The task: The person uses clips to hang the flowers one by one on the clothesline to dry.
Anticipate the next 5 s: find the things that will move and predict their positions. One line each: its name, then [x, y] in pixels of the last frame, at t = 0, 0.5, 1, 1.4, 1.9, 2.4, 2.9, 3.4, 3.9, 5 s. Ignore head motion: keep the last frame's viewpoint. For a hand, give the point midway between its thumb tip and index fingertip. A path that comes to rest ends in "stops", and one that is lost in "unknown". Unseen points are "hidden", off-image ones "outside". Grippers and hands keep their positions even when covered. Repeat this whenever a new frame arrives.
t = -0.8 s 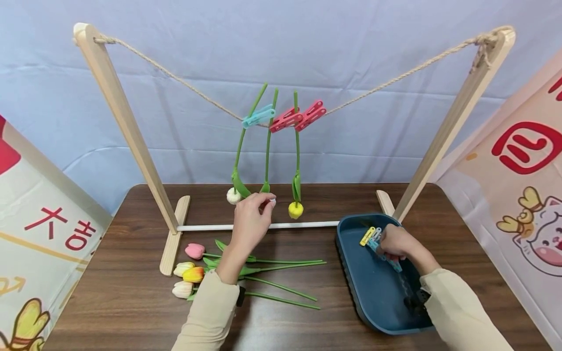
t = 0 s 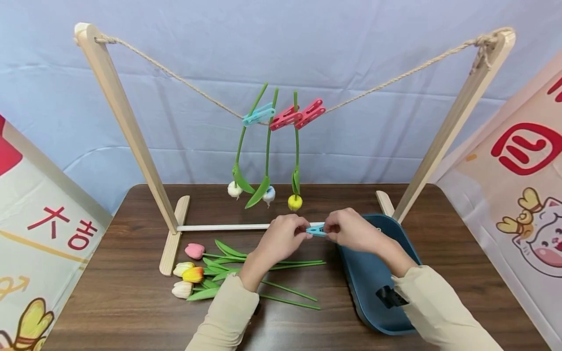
pink tulip: [239, 257] [239, 257] [239, 257] [239, 257] [243, 256] [242, 245] [278, 211] [295, 189] [298, 181] [302, 178]
light blue clothespin: [317, 231] [312, 227] [314, 228] [327, 229] [336, 230] [348, 226] [350, 227] [349, 222] [346, 222] [346, 144]
left hand: [318, 232] [307, 228] [302, 233] [278, 251] [274, 256] [276, 238] [292, 210] [304, 188] [306, 182] [309, 177]
right hand: [334, 235] [326, 227] [330, 228] [342, 229] [350, 229] [364, 225] [366, 224] [364, 220] [362, 219] [366, 142]

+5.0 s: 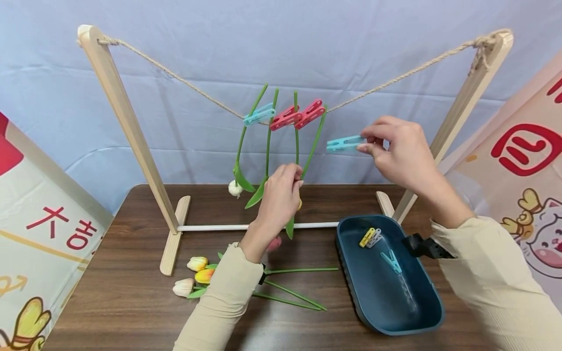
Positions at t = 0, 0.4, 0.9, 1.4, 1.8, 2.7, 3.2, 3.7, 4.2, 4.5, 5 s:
pink tulip: [301, 178] [302, 178] [305, 176] [308, 171] [310, 171] [312, 169] [313, 167] [313, 160] stops
light blue clothespin: [345, 144] [346, 122] [349, 101] [345, 111] [339, 118] [338, 122] [338, 120] [334, 107] stops
left hand: [308, 178] [309, 178] [311, 177] [314, 173] [316, 169] [319, 168] [318, 166] [311, 169] [298, 182] [295, 192] [287, 201]
right hand: [366, 142] [367, 118] [370, 95] [364, 104] [360, 113] [357, 115] [358, 113] [368, 126] [376, 191] [383, 228] [389, 249]

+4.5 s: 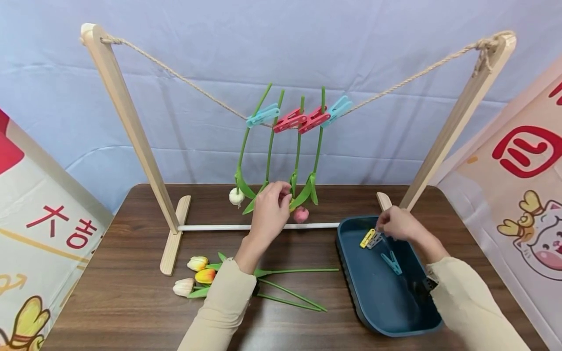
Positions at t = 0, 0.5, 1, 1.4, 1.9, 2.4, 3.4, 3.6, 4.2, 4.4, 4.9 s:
orange tulip: [263, 273] [263, 273] [263, 273] [263, 273] [263, 273] [263, 273] [263, 273] [263, 273] [267, 271] [267, 271] [268, 245]
light blue clothespin: [392, 262] [392, 262] [395, 266] [383, 243] [342, 222] [320, 226] [318, 229] [326, 230] [336, 233] [339, 234] [362, 214]
left hand: [296, 192] [288, 201] [284, 209] [286, 212] [307, 223] [316, 228] [308, 238] [298, 254] [285, 267] [285, 267] [282, 242]
right hand: [384, 229] [390, 250] [392, 252] [384, 234] [357, 226] [339, 232] [334, 227] [341, 228] [351, 232] [355, 233] [378, 216]

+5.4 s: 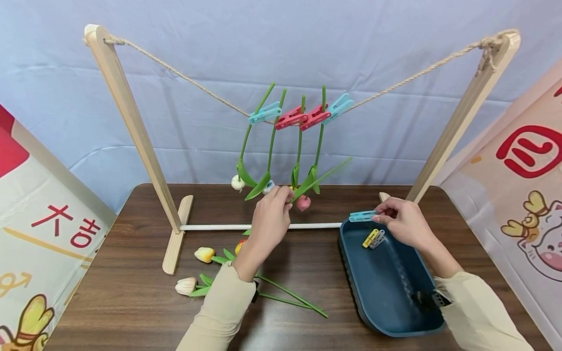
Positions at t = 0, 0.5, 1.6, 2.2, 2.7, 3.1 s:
orange tulip: [290, 199] [309, 176] [314, 175] [317, 175] [319, 182] [322, 175]
light blue clothespin: [362, 216] [360, 217] [364, 179] [368, 146] [381, 102] [375, 97]
left hand: [298, 201] [315, 178] [323, 175] [325, 175] [327, 169] [329, 170]
right hand: [380, 216] [378, 215] [383, 179] [388, 143] [405, 99] [400, 90]

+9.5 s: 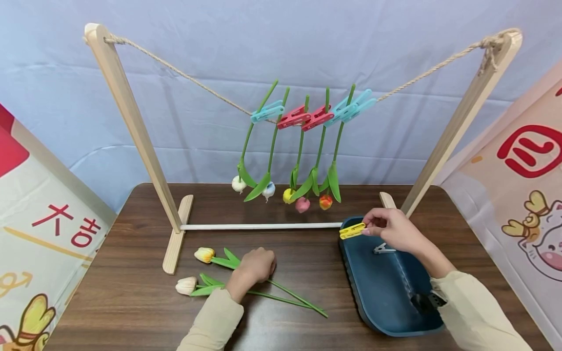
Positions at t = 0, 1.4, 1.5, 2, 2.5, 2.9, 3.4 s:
cream and yellow tulip: [260, 275] [279, 229] [284, 222] [308, 196] [329, 175] [336, 166] [342, 158]
yellow clothespin: [352, 231] [376, 218] [375, 217] [374, 202] [379, 161] [391, 124] [408, 82]
left hand: [272, 271] [283, 230] [288, 222] [311, 198] [331, 180] [340, 168] [346, 166]
right hand: [369, 229] [394, 216] [394, 216] [393, 201] [400, 161] [415, 124] [437, 78]

